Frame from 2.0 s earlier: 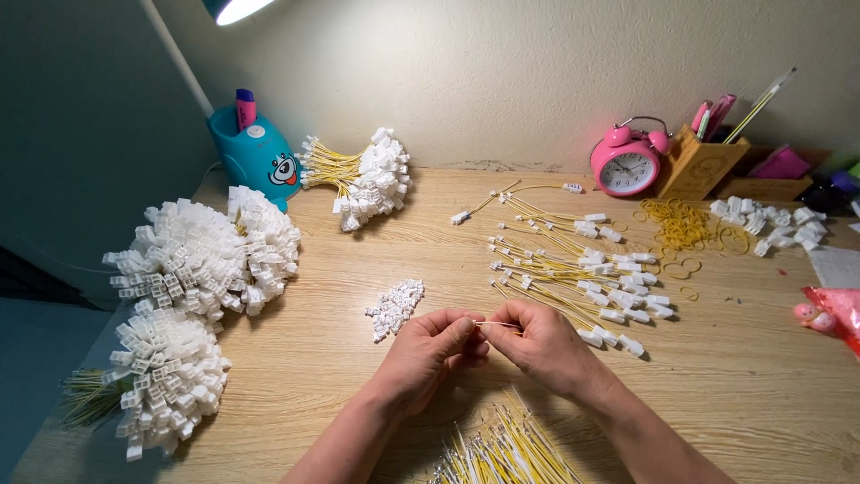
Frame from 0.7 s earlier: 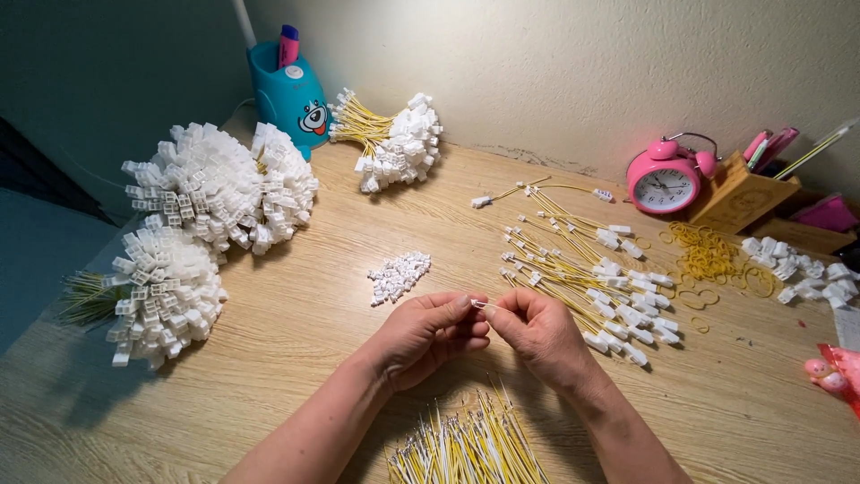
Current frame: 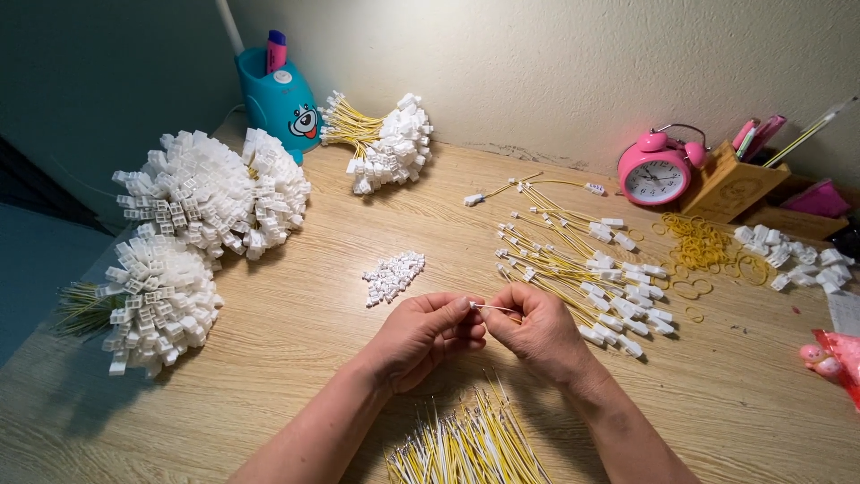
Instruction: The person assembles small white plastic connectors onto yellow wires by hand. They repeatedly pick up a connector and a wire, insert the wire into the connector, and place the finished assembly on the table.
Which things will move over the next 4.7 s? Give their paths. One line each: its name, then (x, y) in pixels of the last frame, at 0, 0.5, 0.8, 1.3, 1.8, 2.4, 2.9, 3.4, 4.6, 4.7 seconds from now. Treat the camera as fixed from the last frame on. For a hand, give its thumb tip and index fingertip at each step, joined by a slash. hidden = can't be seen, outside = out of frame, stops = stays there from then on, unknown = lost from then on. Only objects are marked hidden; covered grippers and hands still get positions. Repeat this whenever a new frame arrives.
yellow and white wire with plug: (501, 309) (504, 311) (503, 310) (494, 308) (531, 305) stops
small white connector: (474, 305) (476, 308) (478, 307) (478, 304) (502, 270) (494, 269) stops
loose bunch of yellow wires with plugs: (464, 446) (464, 446) (464, 446) (464, 446) (464, 446) (464, 446) (452, 450) (450, 429) (460, 399) (460, 399)
left hand: (469, 300)/(481, 305) (472, 303)/(483, 307) (473, 305)/(483, 308) (469, 298)/(477, 299) (468, 297)/(470, 284) outside/(569, 430) outside/(502, 479) outside/(476, 409) (484, 441)/(472, 381) (485, 397)/(472, 337)
right hand: (482, 318)/(487, 316) (486, 320)/(487, 318) (483, 318)/(482, 317) (485, 309)/(484, 314) (523, 322)/(530, 304) outside outside/(490, 446) (525, 375)/(512, 362) (568, 322)/(564, 288) (563, 325)/(559, 291)

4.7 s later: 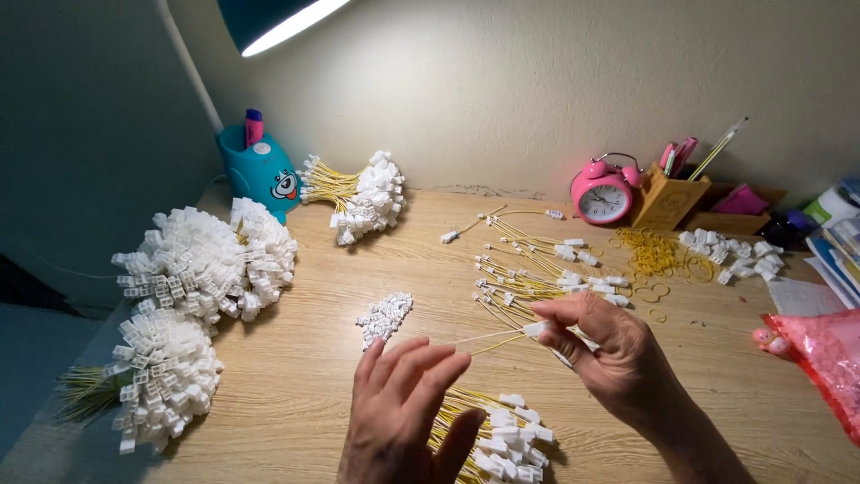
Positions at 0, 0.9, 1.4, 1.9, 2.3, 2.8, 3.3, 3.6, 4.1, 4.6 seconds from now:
yellow and white wire with plug: (494, 339) (483, 330) (457, 321) (457, 315) (457, 312) (467, 305) stops
small white connector: hidden hidden hidden hidden (405, 307) (438, 296) (441, 303) stops
left hand: (484, 414)/(465, 362) (445, 327)/(444, 341) (396, 291)/(400, 283) (415, 310)/(408, 299) (410, 311)/(407, 307) (434, 297)/(433, 291) (438, 301)/(445, 301) (441, 300)/(445, 309) stops
right hand: (541, 340)/(533, 310) (492, 340)/(491, 317) (456, 324)/(461, 339) (456, 315)/(462, 333) (457, 314)/(455, 315) (470, 306)/(467, 305) (469, 304)/(467, 306) (470, 305)/(469, 308) stops

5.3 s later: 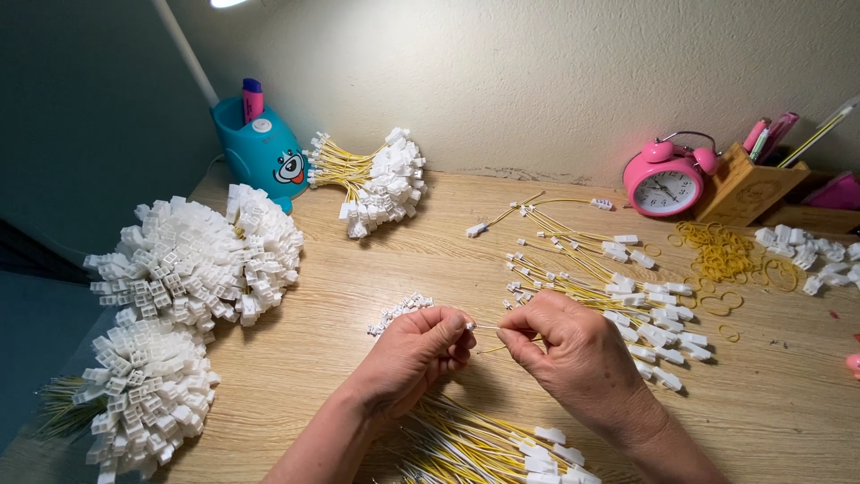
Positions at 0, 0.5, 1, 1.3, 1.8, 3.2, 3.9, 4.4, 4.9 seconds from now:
left hand: (462, 318)/(467, 334) (471, 323)/(471, 341) (472, 323)/(474, 338) (473, 321)/(476, 336) (462, 310)/(466, 323) (463, 315)/(461, 309) (465, 318)/(463, 308) (464, 316)/(461, 309) (469, 321)/(468, 312)
right hand: (506, 332)/(506, 340) (509, 329)/(508, 336) (497, 334)/(499, 337) (493, 333)/(496, 336) (487, 341)/(485, 333) (497, 319)/(499, 322) (494, 324)/(498, 330) (489, 323)/(495, 328) (488, 327)/(497, 328)

